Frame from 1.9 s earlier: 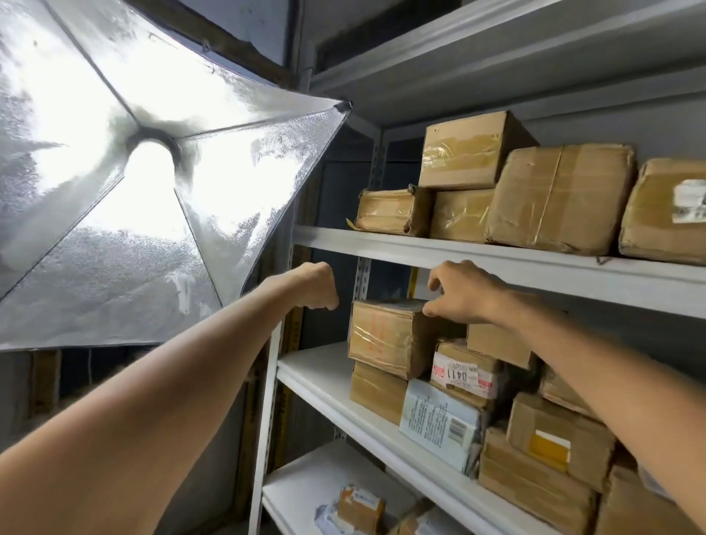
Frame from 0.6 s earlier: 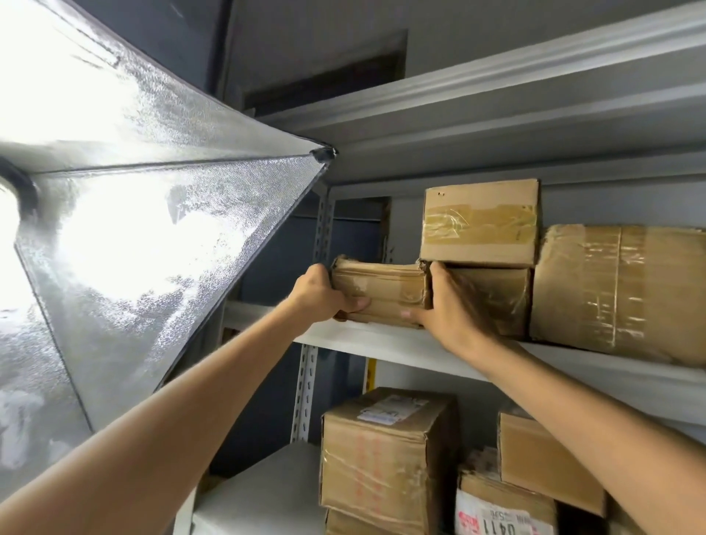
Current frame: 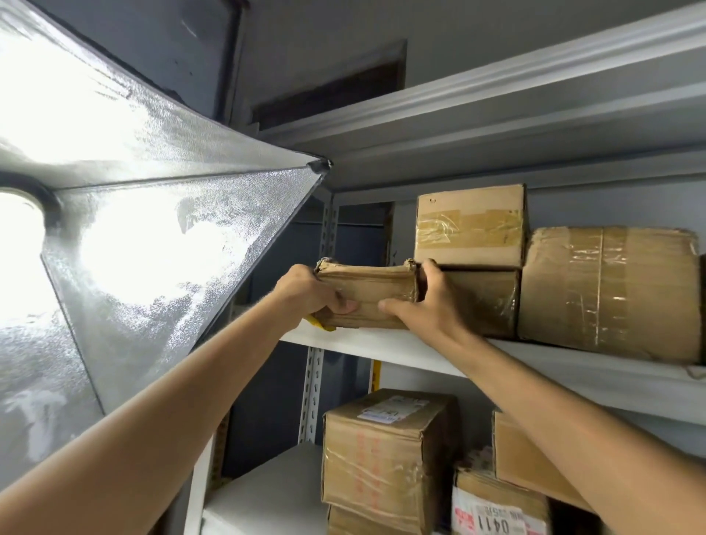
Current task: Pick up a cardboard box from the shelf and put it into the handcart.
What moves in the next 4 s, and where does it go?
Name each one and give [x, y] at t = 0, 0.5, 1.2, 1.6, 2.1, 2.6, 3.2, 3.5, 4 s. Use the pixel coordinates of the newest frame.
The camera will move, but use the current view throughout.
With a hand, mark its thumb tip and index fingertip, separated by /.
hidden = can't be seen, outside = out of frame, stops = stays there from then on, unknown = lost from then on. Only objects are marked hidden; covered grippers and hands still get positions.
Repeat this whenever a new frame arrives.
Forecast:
worn cardboard box with yellow tape: [366, 296] [364, 304] [351, 287] [402, 273] outside hidden hidden hidden hidden
left hand: [353, 308]/[334, 292] [357, 287]/[330, 290] [328, 349]/[310, 291] [381, 391]/[345, 283] outside unknown
right hand: [371, 304]/[401, 274] [381, 273]/[401, 278] [360, 347]/[393, 273] [427, 377]/[441, 294] unknown

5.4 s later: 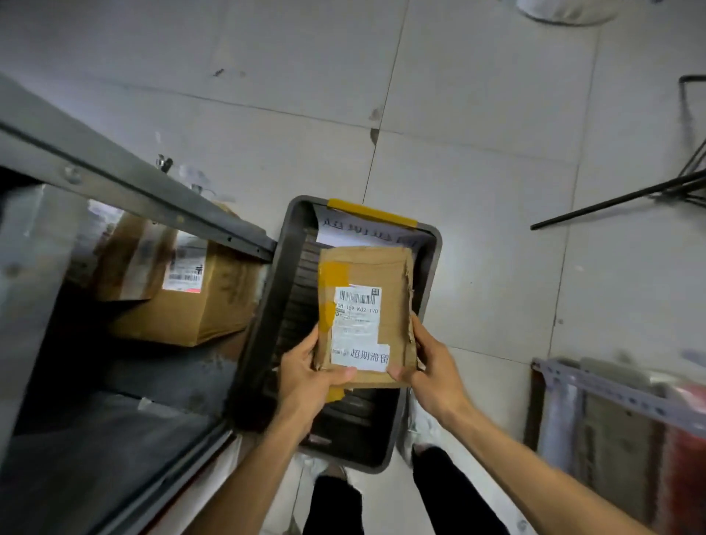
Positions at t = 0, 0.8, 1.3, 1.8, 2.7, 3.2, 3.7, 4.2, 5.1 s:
worn cardboard box with yellow tape: [365, 314] [329, 259] [327, 263] [327, 263] [327, 263] [327, 263] hidden hidden hidden
left hand: [357, 381]/[333, 326] [310, 292]/[297, 265] [309, 293]/[313, 265] [252, 117]/[273, 58] unknown
right hand: [390, 373]/[407, 312] [336, 296]/[348, 266] [349, 291]/[360, 280] [397, 173]/[381, 132] unknown

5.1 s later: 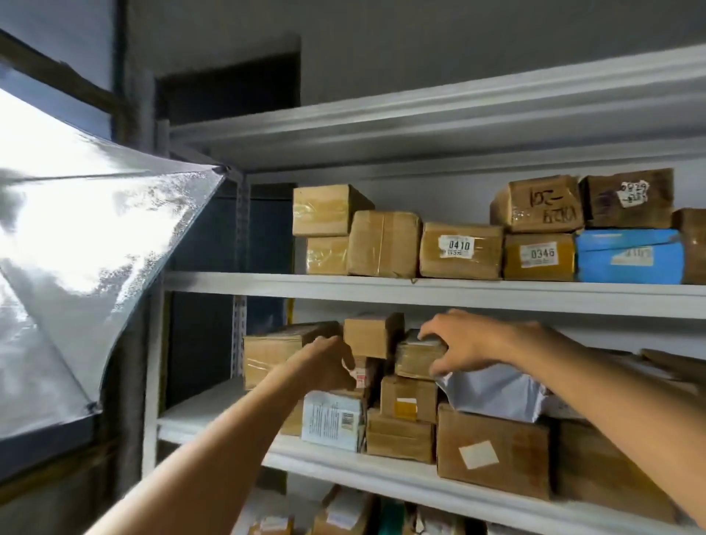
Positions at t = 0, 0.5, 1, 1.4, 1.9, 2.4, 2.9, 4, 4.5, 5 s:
cardboard box with slanted label: [329, 211] [329, 211] [329, 211] [327, 211] [312, 199] [320, 189] [339, 185] [641, 153] hidden hidden
left hand: [353, 382]/[354, 367] [298, 254]/[297, 243] [301, 239]/[290, 219] [318, 218]/[307, 212] [296, 215]/[284, 189] [294, 211]/[282, 175] [326, 207]/[318, 193] [592, 225]/[576, 181] unknown
right hand: [427, 370]/[419, 341] [355, 257]/[356, 225] [339, 221]/[348, 188] [329, 221]/[349, 212] [314, 194]/[327, 172] [325, 187]/[336, 183] [352, 212]/[367, 174] [675, 216]/outside unknown

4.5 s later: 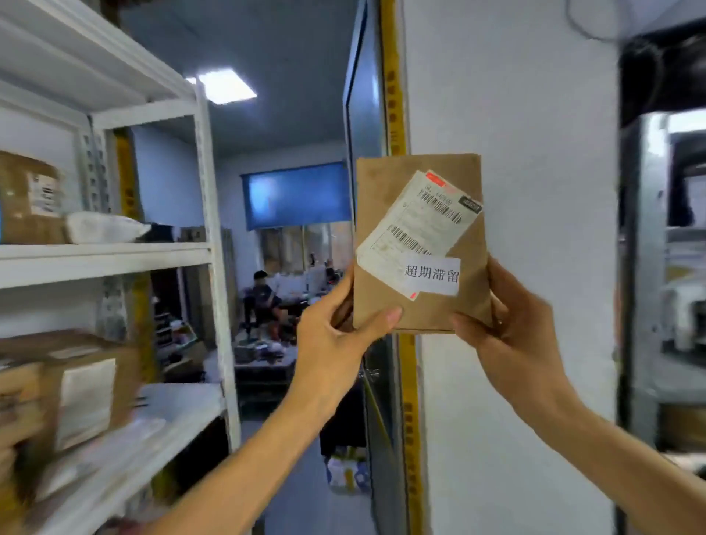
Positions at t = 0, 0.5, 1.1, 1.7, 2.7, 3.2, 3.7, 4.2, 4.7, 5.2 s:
cardboard box with slanted label: [421, 243] outside outside outside outside outside outside outside outside hidden
left hand: [395, 320]/[367, 262] outside/[681, 389] outside outside outside outside outside outside outside [695, 466]/[696, 444]
right hand: [458, 330]/[464, 256] outside outside outside outside outside outside outside outside outside

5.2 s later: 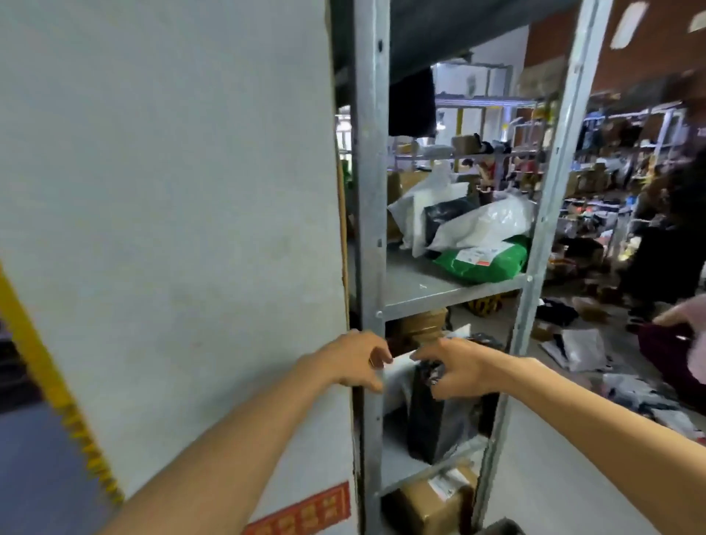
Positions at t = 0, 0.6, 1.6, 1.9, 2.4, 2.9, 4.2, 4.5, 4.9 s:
right hand: [436, 392]/[412, 359] outside unknown

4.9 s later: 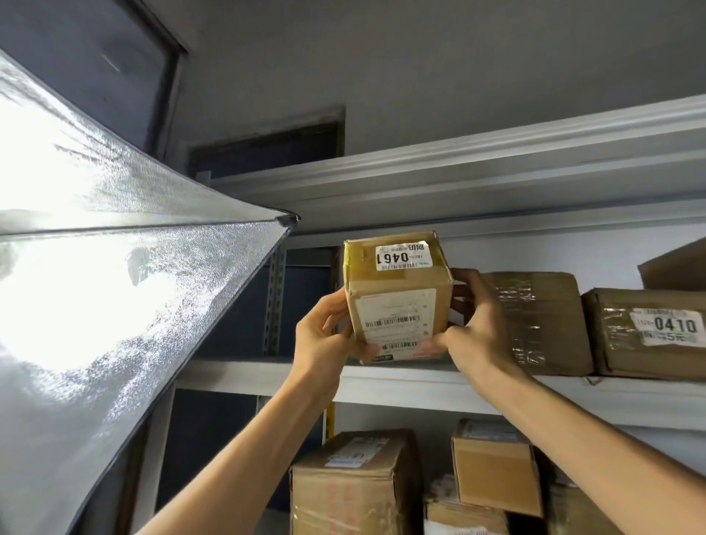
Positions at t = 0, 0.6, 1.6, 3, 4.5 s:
small taped cardboard box 0461: [397, 296] [395, 285] [350, 319] [360, 334] [360, 334]
large rounded taped cardboard box: [535, 322] [535, 322] [535, 322] [535, 322] [503, 324]
left hand: [374, 357]/[370, 302] [389, 314]/[354, 261] [334, 313]/[329, 309] [452, 334]/[430, 294] [473, 334]/[460, 280]
right hand: [423, 336]/[438, 279] [417, 323]/[424, 289] [353, 312]/[370, 306] [468, 319]/[467, 285] [530, 326]/[532, 285]

